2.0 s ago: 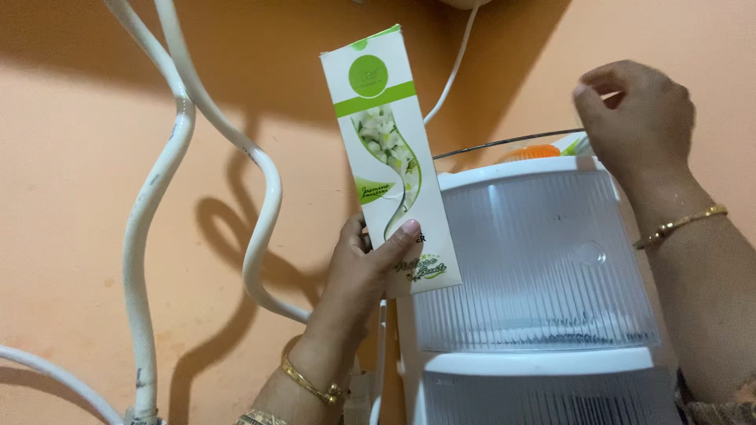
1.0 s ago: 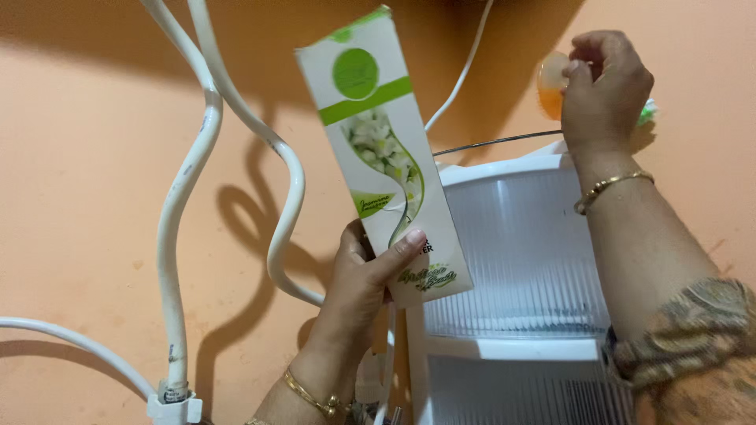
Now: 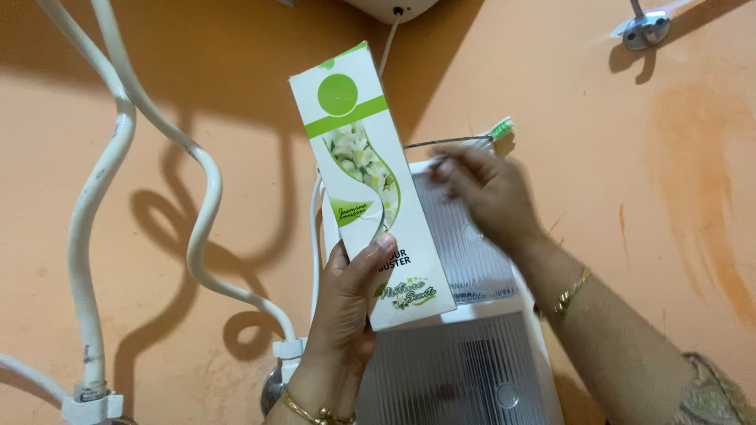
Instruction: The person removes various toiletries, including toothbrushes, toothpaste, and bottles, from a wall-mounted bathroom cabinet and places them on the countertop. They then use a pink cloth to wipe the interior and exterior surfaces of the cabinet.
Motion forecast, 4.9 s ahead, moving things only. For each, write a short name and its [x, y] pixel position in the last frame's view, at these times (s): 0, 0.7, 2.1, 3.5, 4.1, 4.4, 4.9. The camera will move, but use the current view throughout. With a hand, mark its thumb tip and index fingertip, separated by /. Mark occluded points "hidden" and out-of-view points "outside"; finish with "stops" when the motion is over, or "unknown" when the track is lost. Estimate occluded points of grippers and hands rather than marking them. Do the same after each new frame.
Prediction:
white and green air freshener box: [372, 189] [402, 205] [430, 286] hidden hidden hidden hidden
green and light blue toothbrush pair: [490, 136] [511, 134] hidden hidden hidden hidden hidden
left hand: [386, 239]/[388, 219] [421, 264]/[416, 242] [457, 377]/[430, 327] unknown
right hand: [446, 170]/[432, 158] [512, 112]/[531, 111] unknown

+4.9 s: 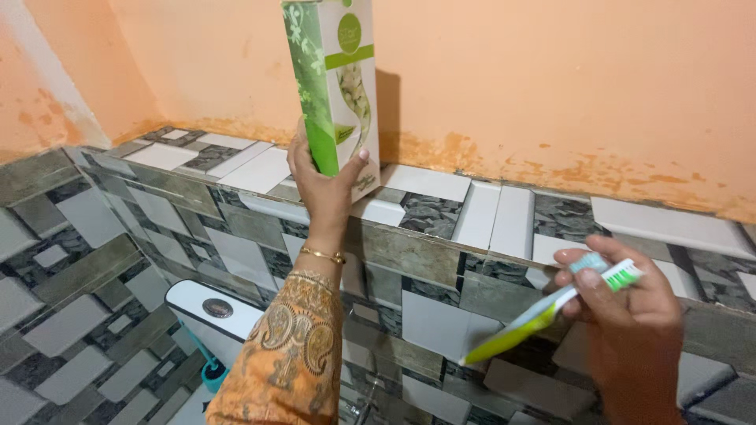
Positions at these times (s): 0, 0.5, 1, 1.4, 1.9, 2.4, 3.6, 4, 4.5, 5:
white and green air freshener box: [335, 100] [328, 107] [327, 103] [325, 111] [322, 110] [322, 110] hidden hidden hidden hidden
green and light blue toothbrush pair: [553, 309] [404, 175] [377, 188] [374, 188] [374, 188] [374, 188] hidden hidden hidden hidden
left hand: [365, 155]/[317, 130] [363, 164]/[310, 138] [352, 168]/[294, 150] [322, 162]/[292, 152] [285, 166]/[271, 153] [270, 178]/[268, 164] outside outside unknown
right hand: [587, 269]/[591, 239] [416, 126]/[431, 106] [397, 156]/[422, 142] [471, 210]/[502, 180] [658, 247]/[703, 249] [583, 307]/[587, 307] outside outside unknown

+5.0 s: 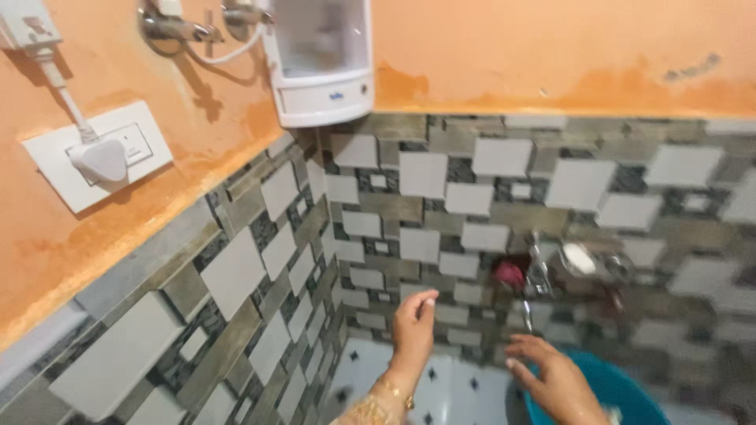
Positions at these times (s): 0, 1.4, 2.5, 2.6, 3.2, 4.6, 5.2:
Neem toothpaste tube: hidden hidden outside outside outside [315, 43] [321, 59]
dark blue toothbrush: hidden hidden outside outside outside outside [339, 5]
left hand: [430, 303]/[434, 298] [352, 4]/outside outside outside outside [317, 21]/[313, 24] [324, 42]/[328, 45]
right hand: [512, 369]/[510, 355] outside outside outside outside outside [353, 16]/[351, 23]

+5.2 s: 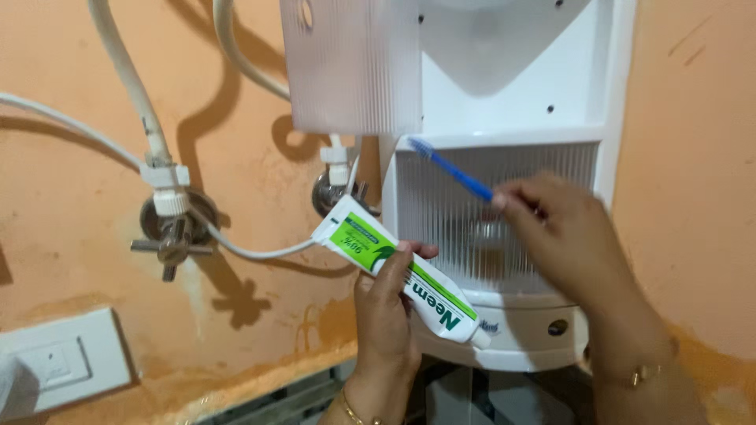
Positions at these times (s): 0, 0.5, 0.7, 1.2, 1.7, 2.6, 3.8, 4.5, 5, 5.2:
Neem toothpaste tube: [399, 272] outside outside hidden hidden hidden hidden hidden hidden hidden
dark blue toothbrush: [467, 181] [355, 371] outside hidden hidden hidden hidden hidden hidden hidden
left hand: [401, 248]/[421, 250] [308, 399]/[317, 385] outside unknown
right hand: [499, 202]/[501, 209] [373, 404]/[367, 401] outside unknown

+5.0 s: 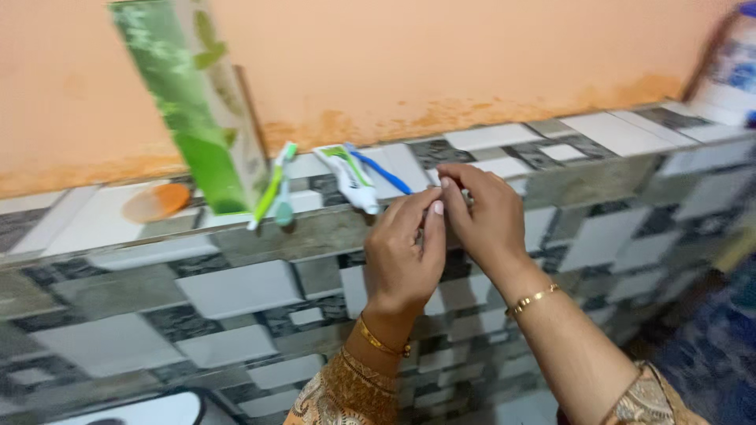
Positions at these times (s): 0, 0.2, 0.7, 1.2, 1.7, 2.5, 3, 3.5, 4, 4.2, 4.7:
left hand: [436, 205]/[437, 188] [524, 234]/[527, 219] outside unknown
right hand: [446, 181]/[444, 168] [535, 235]/[532, 221] outside unknown

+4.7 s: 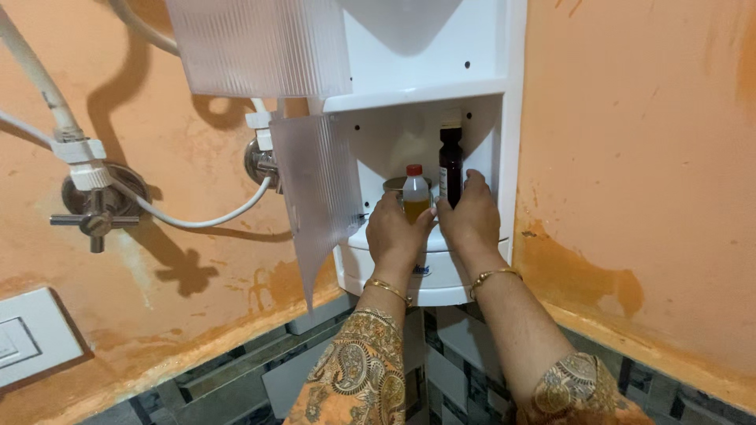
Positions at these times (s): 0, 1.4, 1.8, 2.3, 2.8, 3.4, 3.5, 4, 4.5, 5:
small red-capped oil bottle: [415, 196] outside outside hidden hidden hidden hidden hidden hidden hidden
dark brown white-capped bottle: [450, 165] [421, 422] outside hidden hidden hidden hidden hidden hidden hidden
left hand: [435, 212]/[400, 196] outside outside unknown
right hand: [440, 201]/[474, 172] outside/[419, 419] outside unknown

